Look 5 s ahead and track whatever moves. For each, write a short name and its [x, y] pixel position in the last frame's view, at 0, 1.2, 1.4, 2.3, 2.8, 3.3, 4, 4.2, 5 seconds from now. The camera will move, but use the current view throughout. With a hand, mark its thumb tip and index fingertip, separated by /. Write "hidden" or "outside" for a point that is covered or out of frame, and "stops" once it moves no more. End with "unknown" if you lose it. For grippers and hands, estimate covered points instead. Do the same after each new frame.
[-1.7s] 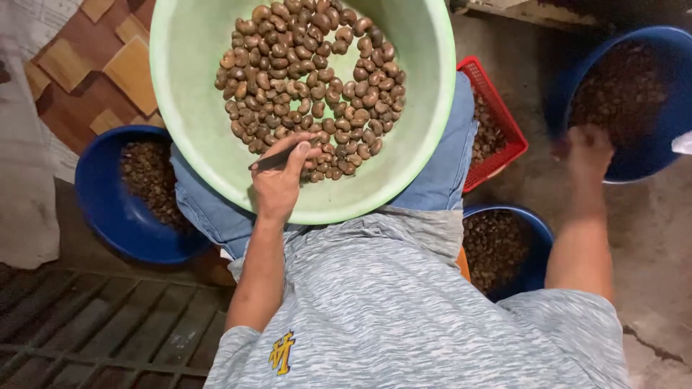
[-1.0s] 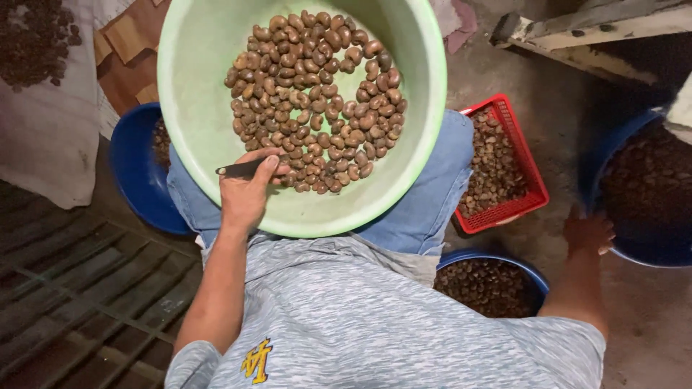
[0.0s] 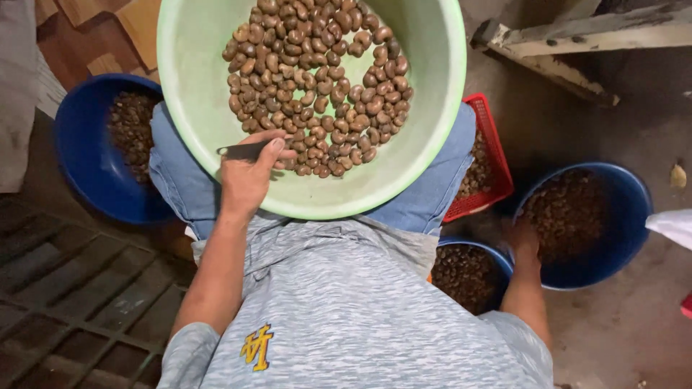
small dark knife: [250, 150] [271, 150] [279, 160] [271, 157] [277, 161] [280, 159] [292, 165] [277, 159] [244, 145]
large blue basin of nuts: [581, 225] [561, 221] stops
brown cashew nut: hidden [325, 129] [327, 135] [331, 137] [336, 136] [338, 135] [347, 143] hidden hidden
left hand: [279, 140]/[284, 133] [308, 142]/[318, 130] [315, 150]/[326, 136] [313, 147]/[322, 135] [315, 152]/[324, 139] [315, 144]/[325, 131] [328, 158]/[336, 147] [318, 154]/[328, 143] [270, 136]/[282, 122]
right hand: [505, 219]/[515, 228] [327, 143]/[330, 113] [329, 149]/[335, 115] [330, 147]/[335, 122] [339, 147]/[350, 120] [352, 142]/[350, 133] [360, 141]/[352, 125] [447, 156]/[445, 144] [372, 96]/[364, 75]

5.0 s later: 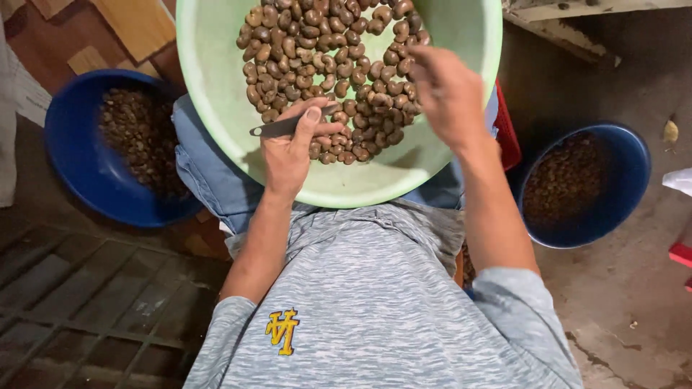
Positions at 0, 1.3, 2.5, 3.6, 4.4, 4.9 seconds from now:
small dark knife: [285, 126] [282, 125] [309, 145] [316, 144] [319, 147] [324, 147]
left hand: [315, 115]/[322, 101] [314, 115]/[314, 98] [346, 128]/[357, 113] [360, 134]/[366, 119] stops
right hand: [415, 69]/[410, 46] [341, 83]/[343, 41] [379, 121]/[376, 101] [367, 135]/[374, 104] [378, 131]/[375, 104] [385, 127]/[369, 108]

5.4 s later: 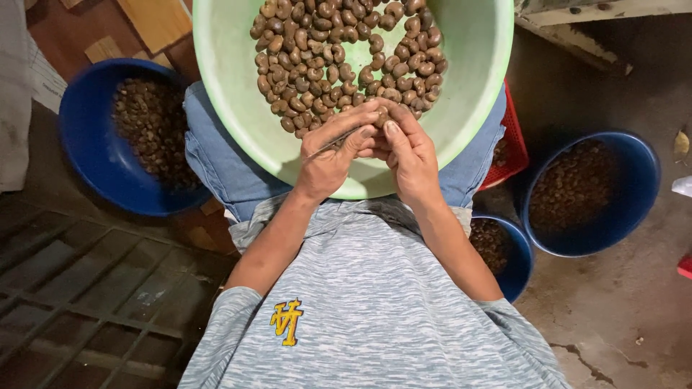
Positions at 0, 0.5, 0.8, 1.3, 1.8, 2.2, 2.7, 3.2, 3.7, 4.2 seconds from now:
small dark knife: [333, 142] [332, 143] [325, 137] [321, 134] [310, 133] [308, 129] [326, 140] [336, 141] stops
brown cashew nut: [382, 117] [409, 117] hidden hidden hidden hidden hidden hidden hidden hidden
brown cashew nut: hidden hidden hidden hidden hidden [373, 87] [381, 111] [390, 123] stops
left hand: [369, 130]/[376, 114] [363, 129]/[373, 114] [360, 128]/[364, 116] [353, 129]/[356, 115] [343, 125]/[347, 112] [340, 120]/[343, 103] [366, 129]/[377, 114] [376, 128]/[387, 114] [385, 128]/[394, 114] [377, 126]/[389, 111]
right hand: [392, 126]/[381, 100] [415, 120]/[406, 102] [588, 146]/[589, 136] [575, 128]/[580, 116] [401, 77]/[392, 55] [380, 92]/[368, 90] [388, 128]/[382, 92] [390, 135]/[393, 100] [385, 137]/[396, 105] [394, 136]/[400, 106]

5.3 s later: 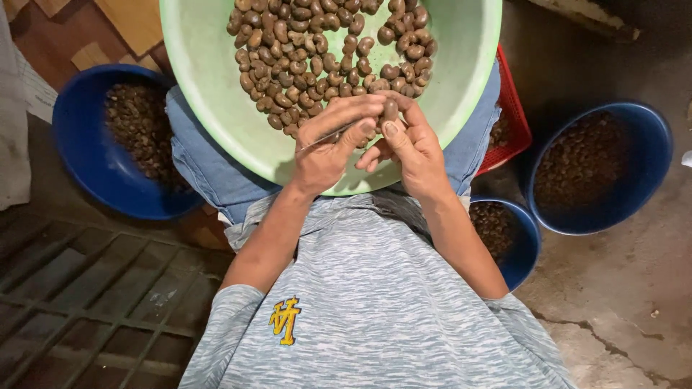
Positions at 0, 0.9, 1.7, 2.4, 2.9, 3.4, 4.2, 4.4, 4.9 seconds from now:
small dark knife: [328, 135] [300, 125] [280, 126] [298, 134] [315, 141] [316, 141] [320, 144] stops
brown cashew nut: hidden hidden hidden [358, 100] [371, 116] [375, 116] [381, 113] stops
left hand: [370, 121]/[378, 105] [335, 116]/[337, 100] [314, 114]/[317, 98] [341, 118]/[351, 103] [355, 126]/[364, 111] [353, 121]/[363, 105] [362, 131]/[373, 113] [359, 131]/[371, 115] [366, 127]/[377, 108]
right hand: [392, 125]/[384, 93] [582, 133]/[597, 119] [369, 35]/[362, 23] [365, 106]/[367, 87] [376, 123]/[380, 107] [385, 125]/[387, 105] [399, 116]/[387, 102] stops

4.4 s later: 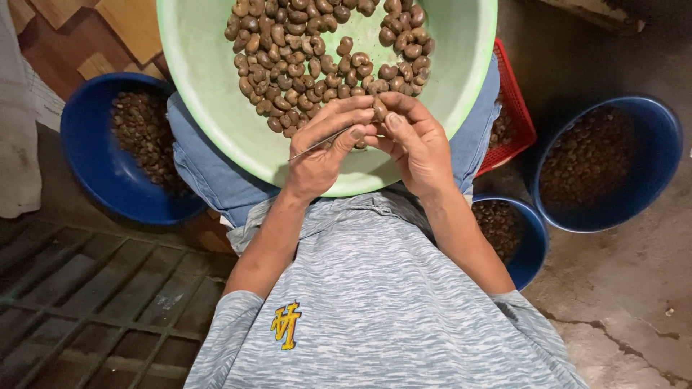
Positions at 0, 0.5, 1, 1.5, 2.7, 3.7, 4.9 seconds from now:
small dark knife: [321, 143] [325, 140] [326, 137] [331, 137] [284, 131] [309, 145] [324, 144]
brown cashew nut: [381, 109] [383, 112] [385, 113] [397, 114] hidden hidden hidden
brown cashew nut: hidden hidden hidden hidden hidden [368, 120] [380, 112]
left hand: [358, 128]/[370, 113] [365, 124]/[376, 105] [369, 120]/[377, 103] [376, 123]/[380, 111] [317, 119]/[320, 106] [356, 131]/[364, 114] [365, 132]/[375, 117]
right hand: [394, 117]/[385, 99] [397, 117]/[384, 99] [402, 118]/[388, 98] [415, 120]/[401, 101] [395, 41]/[385, 27] [375, 133]/[369, 102] [394, 119]/[379, 95]

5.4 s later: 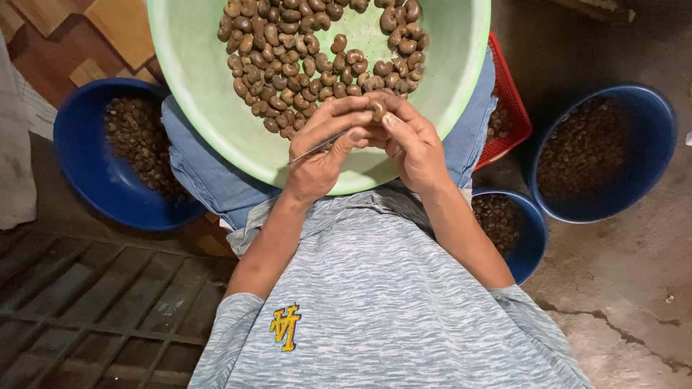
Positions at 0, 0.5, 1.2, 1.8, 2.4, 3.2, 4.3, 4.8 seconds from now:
small dark knife: [319, 146] [320, 144] [324, 145] [314, 127] [281, 124] [258, 133] [306, 147] [311, 143]
brown cashew nut: [375, 110] [375, 114] [381, 120] [553, 128] hidden hidden hidden hidden
left hand: [363, 128]/[372, 112] [361, 127]/[371, 112] [365, 127]/[377, 113] [351, 118]/[354, 106] [319, 116]/[313, 95] [293, 121]/[295, 106] [350, 135]/[357, 119] [348, 126]/[360, 109]
right hand: [391, 119]/[372, 95] [372, 128]/[375, 97] [376, 125]/[381, 100] [535, 118]/[548, 113] [450, 70]/[459, 44] [360, 57]/[355, 44] [359, 134]/[360, 97] [361, 135]/[368, 99]

